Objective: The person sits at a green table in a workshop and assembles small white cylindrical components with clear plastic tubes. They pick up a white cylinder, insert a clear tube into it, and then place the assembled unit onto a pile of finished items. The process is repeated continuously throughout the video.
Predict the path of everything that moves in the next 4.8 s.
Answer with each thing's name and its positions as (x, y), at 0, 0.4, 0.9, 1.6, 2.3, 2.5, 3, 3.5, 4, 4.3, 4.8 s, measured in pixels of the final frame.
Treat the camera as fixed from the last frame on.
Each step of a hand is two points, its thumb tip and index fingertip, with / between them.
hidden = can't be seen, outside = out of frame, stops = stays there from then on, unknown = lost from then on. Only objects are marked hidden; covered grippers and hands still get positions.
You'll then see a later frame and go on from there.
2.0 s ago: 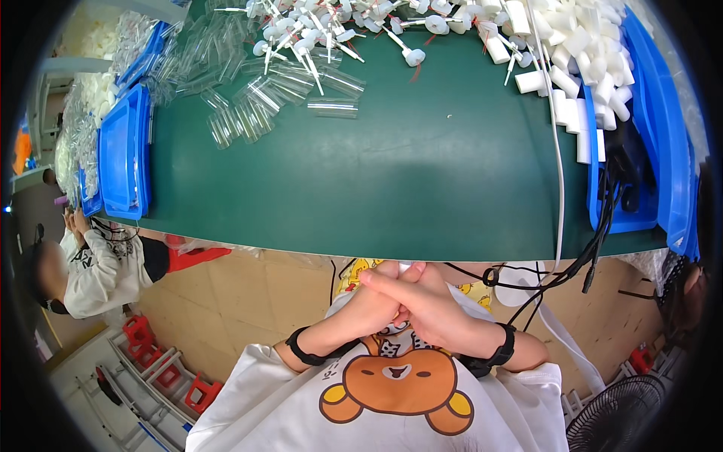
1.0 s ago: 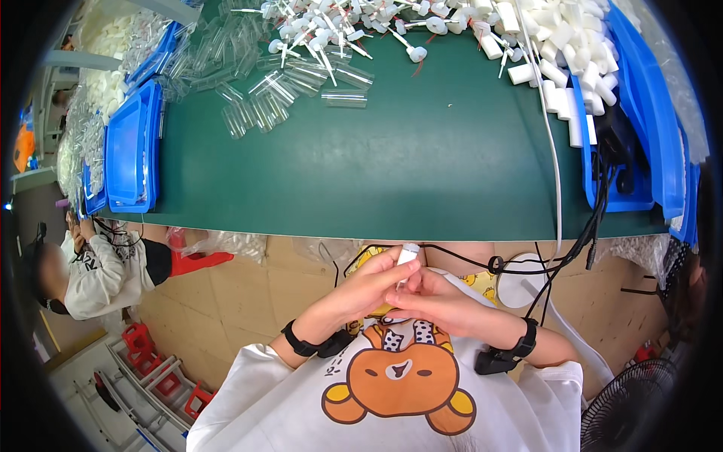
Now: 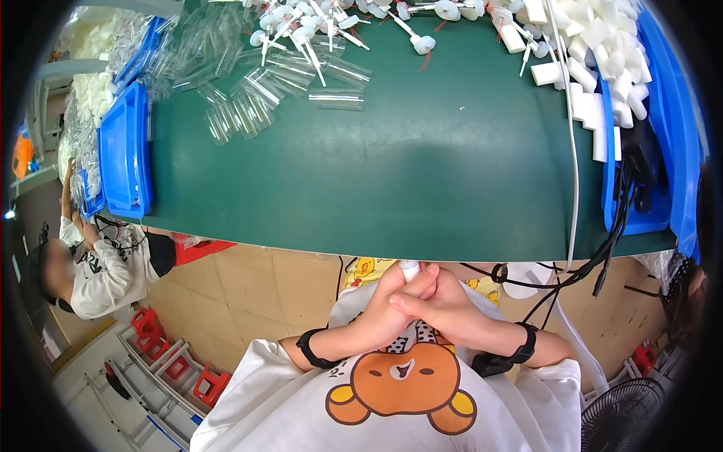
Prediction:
left hand: (430, 267)/(428, 281) (434, 261)/(444, 268) (433, 263)/(447, 266) (431, 272)/(422, 285) (416, 274)/(426, 288) (423, 274)/(425, 286) (426, 275)/(437, 279) (427, 267)/(442, 285) (424, 262)/(437, 277) (424, 266)/(437, 277) (426, 261)/(438, 269)
right hand: (394, 302)/(397, 276) (403, 300)/(399, 274) (400, 292)/(396, 281) (392, 310)/(392, 284) (395, 297)/(395, 273) (396, 292)/(399, 275) (404, 291)/(406, 281) (401, 279)/(392, 288) (400, 274)/(393, 277) (400, 275)/(395, 284) (399, 282)/(400, 259)

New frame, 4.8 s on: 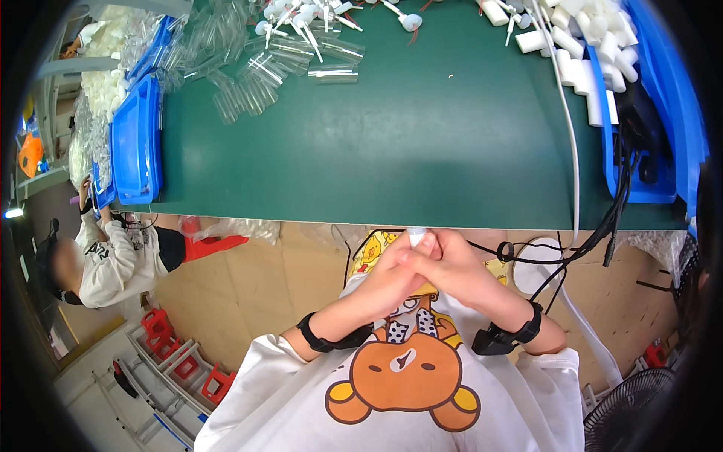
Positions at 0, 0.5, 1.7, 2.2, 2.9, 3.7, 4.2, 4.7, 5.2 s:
white cylinder assembly with cap and clear tube: (417, 237) (405, 247) (408, 242) (411, 240) (381, 273) (393, 257) (407, 269) (410, 253) (418, 264)
left hand: (427, 233)/(440, 244) (430, 266)/(415, 259) (409, 246)/(424, 249) (415, 247)/(424, 252) (365, 285)/(414, 257) (369, 282)/(424, 237) (393, 303)/(443, 265) (395, 271)/(452, 237) (407, 292)/(445, 249)
right hand: (400, 255)/(402, 236) (392, 276)/(400, 237) (398, 267)/(398, 251) (392, 254)/(394, 241) (465, 347)/(488, 306) (379, 401)/(432, 386) (375, 410)/(443, 395) (394, 393)/(462, 376) (391, 391)/(457, 382)

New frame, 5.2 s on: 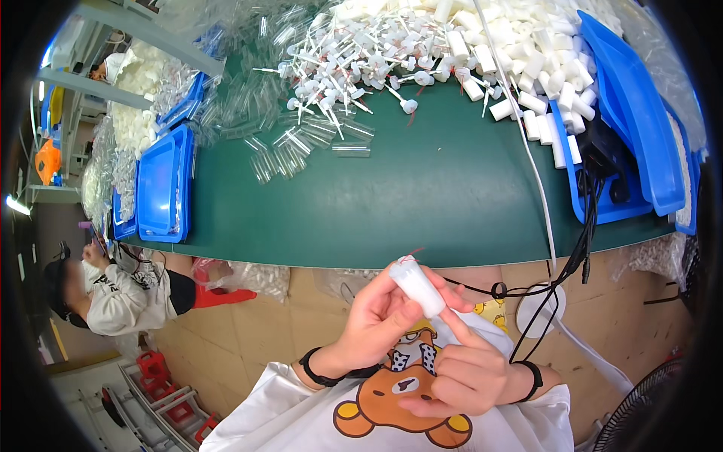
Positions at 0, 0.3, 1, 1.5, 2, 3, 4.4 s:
white cylinder assembly with cap and clear tube: (418, 287) (423, 293) (410, 278) (334, 299) hidden hidden hidden
translucent cap with white stem and red wires: (407, 105) (407, 105) (407, 105) (407, 105) (407, 105) (429, 128) (534, 141)
left hand: (410, 302)/(437, 275) (420, 310)/(444, 281) (425, 301)/(427, 267) (342, 309)/(337, 304) (358, 293)/(344, 284) (408, 216)/(405, 217) (388, 211)/(399, 200)
right hand: (401, 397)/(458, 386) (394, 402)/(455, 392) (390, 386)/(446, 383) (436, 343)/(479, 348) (443, 321)/(479, 334) (427, 138)/(432, 119) (506, 124)/(500, 106)

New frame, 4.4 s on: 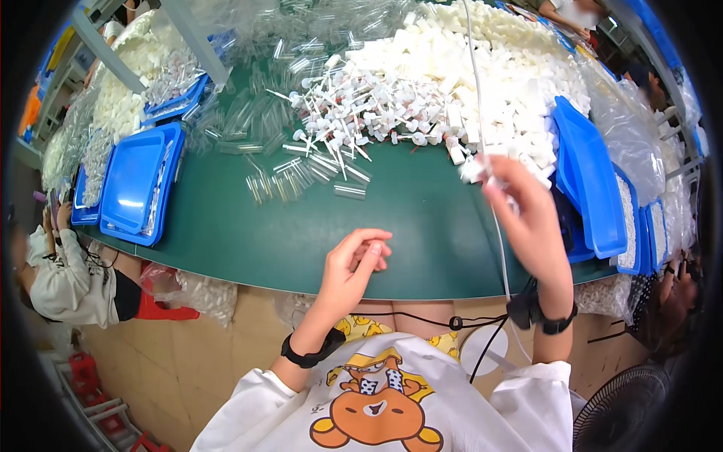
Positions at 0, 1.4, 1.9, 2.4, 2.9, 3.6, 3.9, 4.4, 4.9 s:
translucent cap with white stem and red wires: (509, 203) (470, 284) (471, 302) (452, 320) (451, 324) (427, 317) (428, 303) (428, 298) (420, 293)
white cylindrical sleeve: (472, 171) (379, 271) (396, 285) (408, 300) (411, 310) (410, 300) (418, 310) stops
left hand: (380, 247)/(388, 239) (380, 282)/(385, 253) (389, 285)/(399, 256) (397, 298)/(415, 275) (412, 317)/(421, 289) (409, 301)/(421, 276) (416, 308)/(427, 284) (420, 316)/(428, 282) (420, 308)/(418, 275)
right hand: (492, 190)/(488, 176) (481, 298)/(460, 280) (478, 304)/(454, 280) (466, 331)/(446, 304) (450, 338)/(439, 310) (423, 334)/(422, 303) (422, 316)/(424, 294) (427, 306)/(425, 286) (429, 297)/(419, 284)

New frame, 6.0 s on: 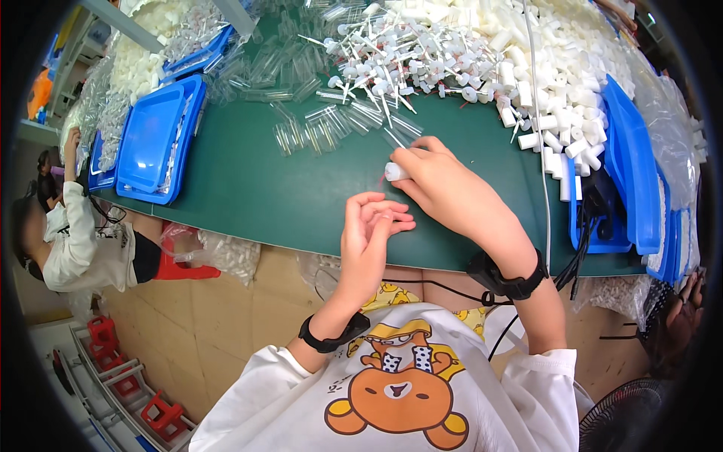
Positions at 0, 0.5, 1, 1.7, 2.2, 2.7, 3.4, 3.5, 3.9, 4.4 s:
translucent cap with white stem and red wires: (393, 171) (477, 255) (517, 282) (504, 275) (504, 276) (500, 281) (498, 295) (498, 296) (498, 295) (497, 286)
white cylindrical sleeve: (399, 173) (465, 262) (492, 277) (482, 279) (479, 276) (473, 283) (468, 300) (468, 301) (471, 300) (476, 292)
clear plastic tube: (395, 140) (401, 226) (450, 273) (448, 284) (449, 277) (449, 290) (443, 308) (442, 309) (447, 311) hidden
left hand: (387, 210)/(385, 195) (410, 235)/(416, 215) (450, 294)/(448, 262) (458, 305)/(451, 275) (459, 295)/(452, 271) (460, 300)/(455, 281) (472, 322)/(492, 290) (473, 323)/(494, 289) (474, 319)/(487, 275) (471, 306)/(473, 272)
right hand: (402, 182)/(398, 167) (451, 276)/(445, 252) (467, 304)/(485, 264) (460, 300)/(471, 269) (467, 298)/(476, 273) (476, 301)/(483, 278) (483, 312)/(480, 304) (486, 313)/(482, 305) (498, 314)/(476, 288) (481, 301)/(475, 276)

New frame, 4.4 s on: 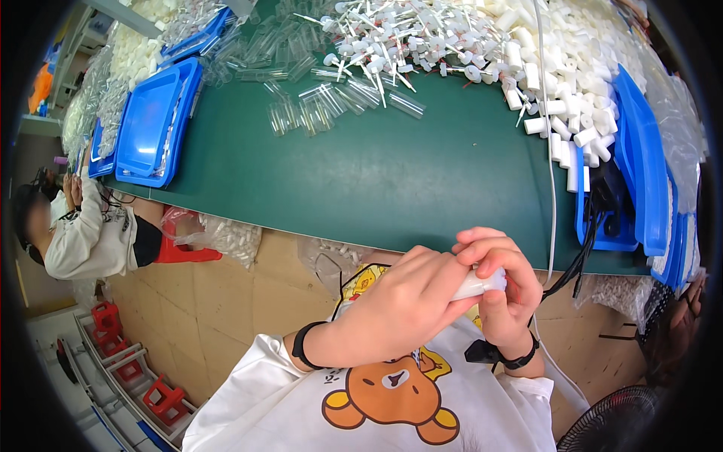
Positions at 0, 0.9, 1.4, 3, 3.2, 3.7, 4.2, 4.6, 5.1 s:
translucent cap with white stem and red wires: (496, 279) (469, 274) (463, 266) (462, 285) (440, 282) (419, 261) (417, 265) (416, 264) (422, 259)
white cylindrical sleeve: (472, 285) (450, 278) (446, 272) (439, 293) (424, 291) (416, 269) (413, 271) (414, 270) (421, 267)
left hand: (467, 299)/(471, 262) (449, 297)/(447, 271) (445, 289)/(440, 267) (454, 309)/(446, 294) (437, 298)/(442, 298) (423, 270)/(429, 281) (421, 268)/(427, 279) (421, 265)/(430, 277) (426, 265)/(434, 275)
right hand: (477, 295)/(472, 267) (478, 289)/(481, 277) (474, 288)/(478, 275) (470, 283)/(463, 271) (461, 282)/(447, 271) (407, 292)/(405, 279) (393, 280)/(396, 272) (396, 278)/(395, 273) (402, 289)/(407, 270)

